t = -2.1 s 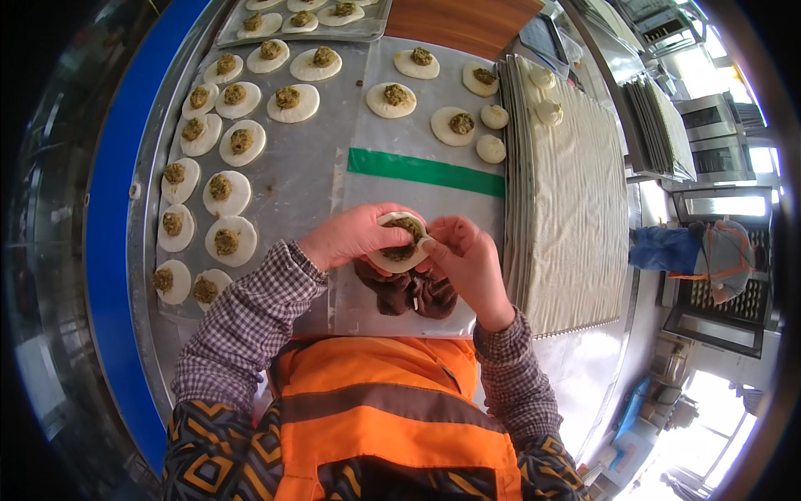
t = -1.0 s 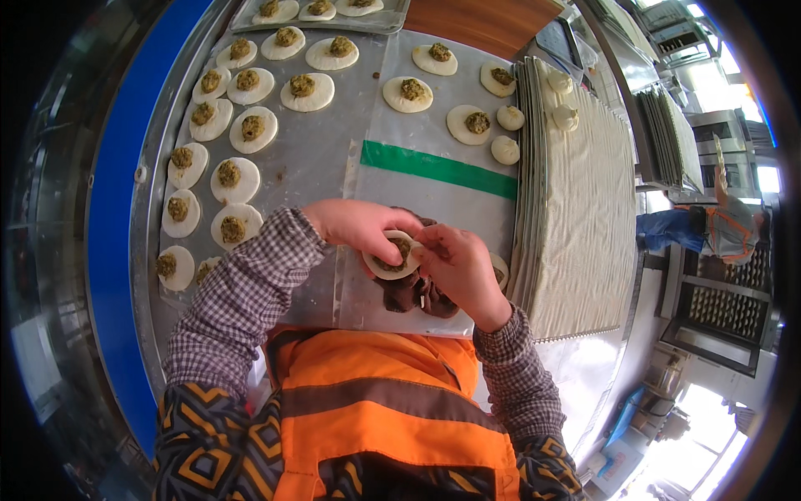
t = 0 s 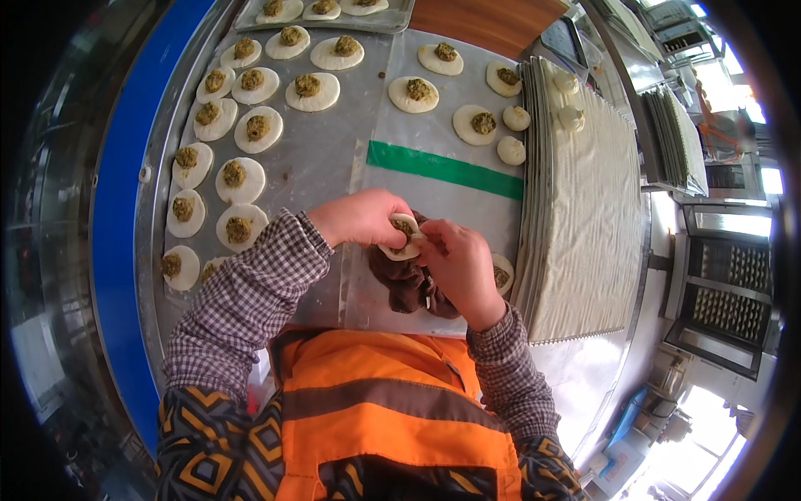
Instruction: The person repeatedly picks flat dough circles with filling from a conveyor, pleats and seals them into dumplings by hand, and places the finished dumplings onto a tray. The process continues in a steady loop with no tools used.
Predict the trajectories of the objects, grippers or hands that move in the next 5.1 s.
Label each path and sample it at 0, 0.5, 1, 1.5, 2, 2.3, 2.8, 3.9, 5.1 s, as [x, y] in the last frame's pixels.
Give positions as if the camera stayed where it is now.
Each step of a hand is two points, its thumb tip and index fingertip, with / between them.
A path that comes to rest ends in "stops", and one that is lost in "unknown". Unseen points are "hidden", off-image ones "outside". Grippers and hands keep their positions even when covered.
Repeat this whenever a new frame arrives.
pleated filled dumpling: [400, 237] [402, 217] [401, 220] [398, 222] [402, 214] [394, 195] [391, 205] [404, 221] [386, 232]
left hand: [400, 245]/[413, 233] [410, 213]/[419, 203] [403, 215]/[416, 209] [400, 217]/[419, 210] [409, 208]/[419, 199] [385, 158]/[408, 180] [387, 162]/[410, 198] [402, 160]/[421, 205] [376, 163]/[416, 203]
right hand: [421, 243]/[424, 229] [423, 225]/[424, 217] [419, 224]/[423, 216] [417, 224]/[418, 212] [416, 210]/[419, 207] [420, 196]/[423, 192] [415, 211]/[418, 197] [423, 235]/[424, 215] [400, 249]/[388, 218]

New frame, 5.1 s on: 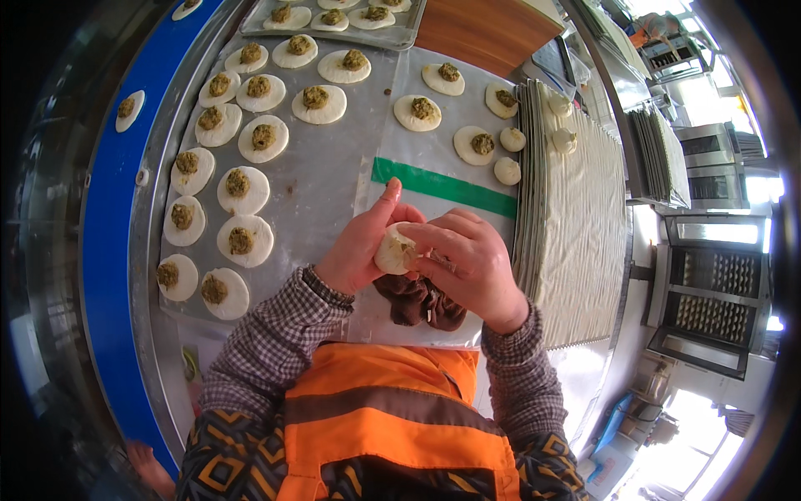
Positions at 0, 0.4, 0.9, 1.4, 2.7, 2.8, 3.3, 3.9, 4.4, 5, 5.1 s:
pleated filled dumpling: [397, 249] [397, 257] [401, 239] [524, 212] [562, 178] stops
pleated filled dumpling: [496, 289] [496, 289] [496, 289] [496, 289] [496, 289] [496, 289] [489, 293] [447, 280] [425, 258] [414, 251] [413, 250]
left hand: [386, 181]/[423, 221] [401, 185]/[433, 231] [390, 176]/[428, 210] [433, 171]/[456, 180] [468, 262]/[463, 229] [479, 277]/[475, 243] [486, 300]/[485, 272] [448, 274]/[454, 252] [430, 252]/[437, 233] [421, 253]/[431, 235] [417, 256]/[426, 239]
right hand: [413, 266]/[405, 237] [415, 267]/[411, 250] [421, 271]/[434, 206] [511, 232]/[530, 197] [462, 337]/[466, 325] [470, 340]/[473, 330] [511, 336]/[515, 330] [470, 267]/[475, 258] [447, 256]/[451, 243] [437, 248]/[442, 238] [436, 246]/[442, 237]

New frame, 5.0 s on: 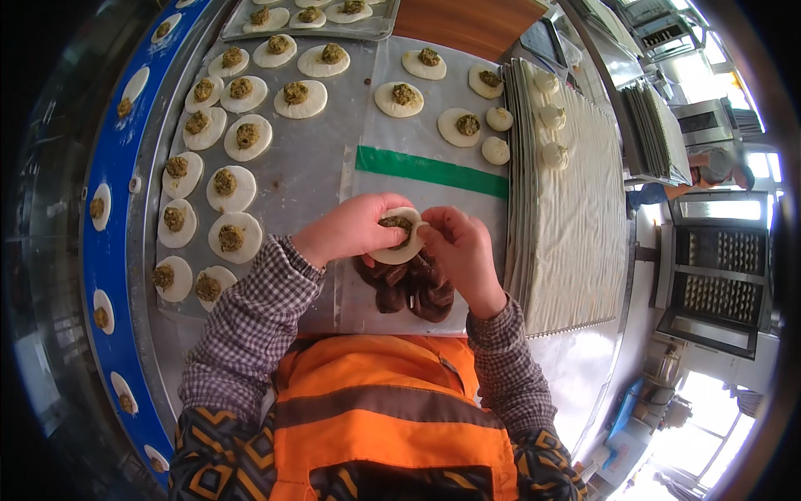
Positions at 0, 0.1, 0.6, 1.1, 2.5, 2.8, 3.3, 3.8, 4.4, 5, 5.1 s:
pleated filled dumpling: [398, 235] [397, 235] [396, 226] [396, 216] [378, 205] [373, 215] [375, 214] [376, 223] [384, 217] [418, 177] [422, 172]
left hand: [407, 237]/[417, 219] [403, 240]/[413, 224] [398, 228]/[411, 209] [402, 214]/[411, 201] [358, 162]/[389, 198] [362, 165]/[390, 212] [369, 182]/[389, 194] [380, 178]/[398, 213] [378, 157]/[400, 205] [405, 133]/[427, 170] [403, 129]/[428, 163]
right hand: [423, 231]/[428, 221] [422, 229]/[428, 220] [420, 219]/[425, 211] [416, 223]/[420, 216] [398, 215]/[401, 205] [393, 219]/[396, 206] [398, 220]/[401, 203] [401, 229]/[402, 218] [395, 236]/[395, 217] [474, 153]/[477, 144] [482, 135]/[485, 129]

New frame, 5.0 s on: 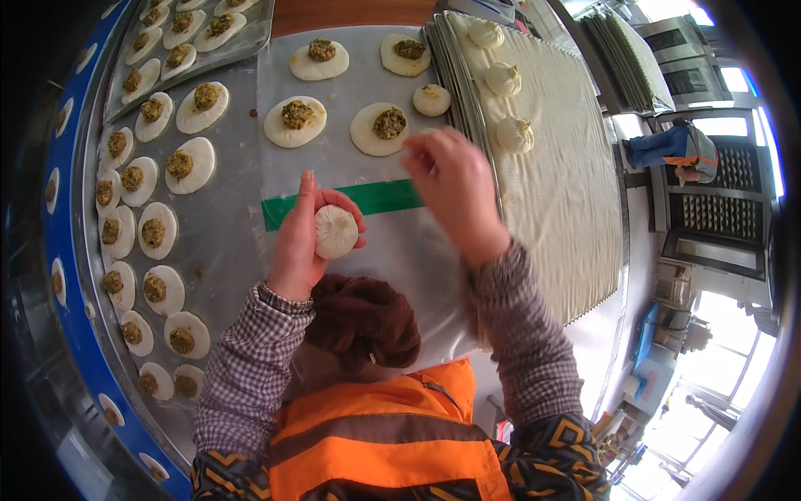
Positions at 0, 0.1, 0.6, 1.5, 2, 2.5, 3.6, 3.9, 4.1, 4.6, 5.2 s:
pleated filled dumpling: [334, 232] [339, 225] [350, 206] [356, 291] [513, 198] [480, 206] stops
dough circle with filling: hidden hidden hidden hidden hidden [57, 277] [129, 386] [151, 420] [167, 437] [195, 483] [244, 280]
dough circle with filling: hidden hidden hidden hidden hidden [43, 202] [98, 323] [122, 344] [135, 372] [161, 449] [227, 208]
left hand: [308, 172]/[350, 208] [306, 165]/[349, 197] [315, 147]/[357, 180] [297, 229]/[370, 205] [285, 233]/[334, 228] [403, 290]/[400, 283] [129, 398]/[128, 396] [146, 425]/[149, 426] [166, 440]/[169, 442] [195, 484]/[191, 482] [245, 281]/[241, 266]
right hand: [405, 167]/[406, 153] [415, 131]/[417, 121] [403, 145]/[400, 137] [358, 355]/[358, 285] [502, 212]/[521, 181] [430, 283]/[425, 264] [95, 344]/[87, 345] [111, 360]/[105, 345] [124, 387]/[118, 363] [170, 447]/[165, 440] [216, 208]/[216, 191]

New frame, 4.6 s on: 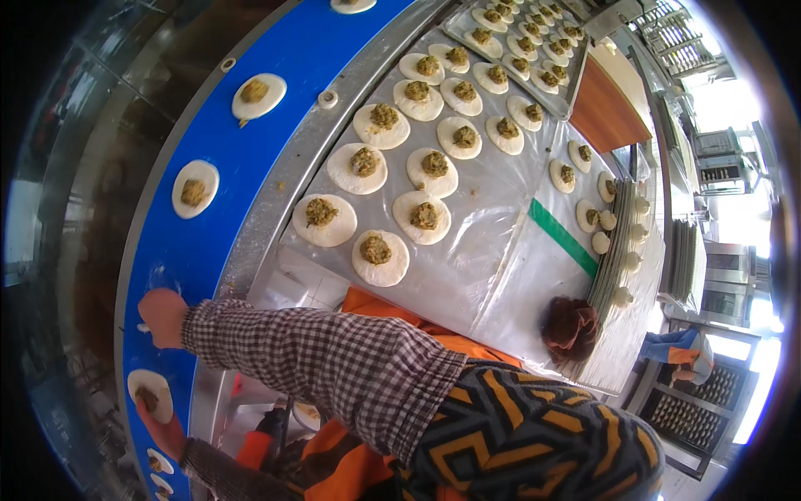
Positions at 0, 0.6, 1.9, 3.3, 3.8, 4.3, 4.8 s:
dough circle with filling: [562, 175] [562, 175] [562, 175] [562, 175] [544, 168] [559, 179] [567, 260]
dough circle with filling: [150, 396] [478, 237] [459, 212] stops
dough circle with filling: [145, 327] [491, 179] [480, 174] stops
dough circle with filling: [195, 188] [195, 188] [168, 274] [426, 266] [452, 249] stops
dough circle with filling: [258, 95] [258, 95] [189, 208] [537, 143] [537, 124] stops
left hand: [147, 397]/[137, 389] [484, 239]/[478, 225] [165, 278]/[162, 264] [425, 263]/[434, 242] [470, 243]/[472, 223] [564, 135]/[555, 125] [563, 154]/[558, 140]
right hand: [161, 334]/[159, 320] [501, 173]/[494, 161] [202, 211]/[205, 199] [547, 135]/[545, 128] [542, 160]/[549, 153] [544, 177]/[547, 179] [565, 266]/[571, 258]

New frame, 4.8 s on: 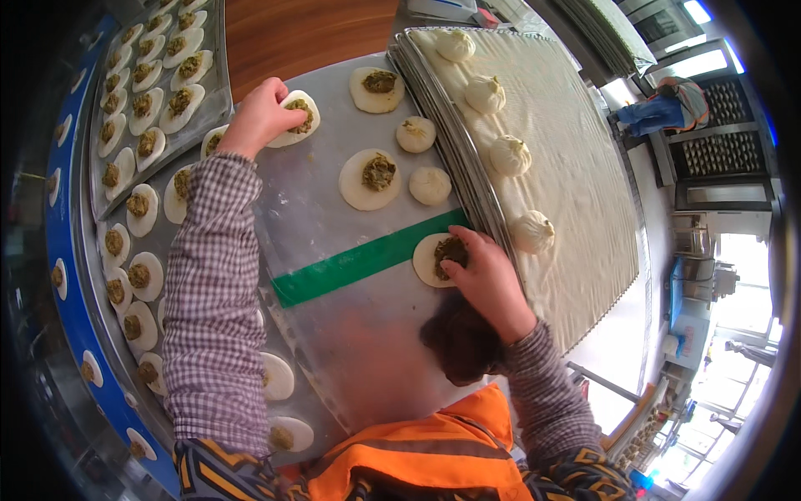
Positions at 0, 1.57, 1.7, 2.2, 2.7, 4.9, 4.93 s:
dough circle with filling: [441, 259] hidden hidden [407, 270] stops
dough circle with filling: [293, 118] hidden hidden [385, 311] stops
dough circle with filling: hidden [171, 456] [187, 464] outside [221, 395] [264, 256] [264, 256]
dough circle with filling: hidden [108, 375] [121, 389] [163, 454] [262, 206] [251, 204] [251, 204]
dough circle with filling: hidden [82, 436] [82, 436] [82, 436] [82, 436] [204, 483] [199, 469]
dough circle with filling: hidden [47, 351] [47, 351] [47, 351] [47, 351] [179, 259] [203, 215]
left hand: [304, 115]/[286, 103] [174, 470]/[164, 467] [189, 483]/[180, 479] outside [207, 417]/[202, 390] [213, 472]/[205, 457] [210, 456]/[204, 437]
right hand: [449, 261]/[453, 230] [111, 380]/[103, 369] [118, 401]/[104, 379] [162, 463]/[148, 444] [250, 199]/[252, 184] [206, 242]/[209, 203] [231, 182]/[242, 146]

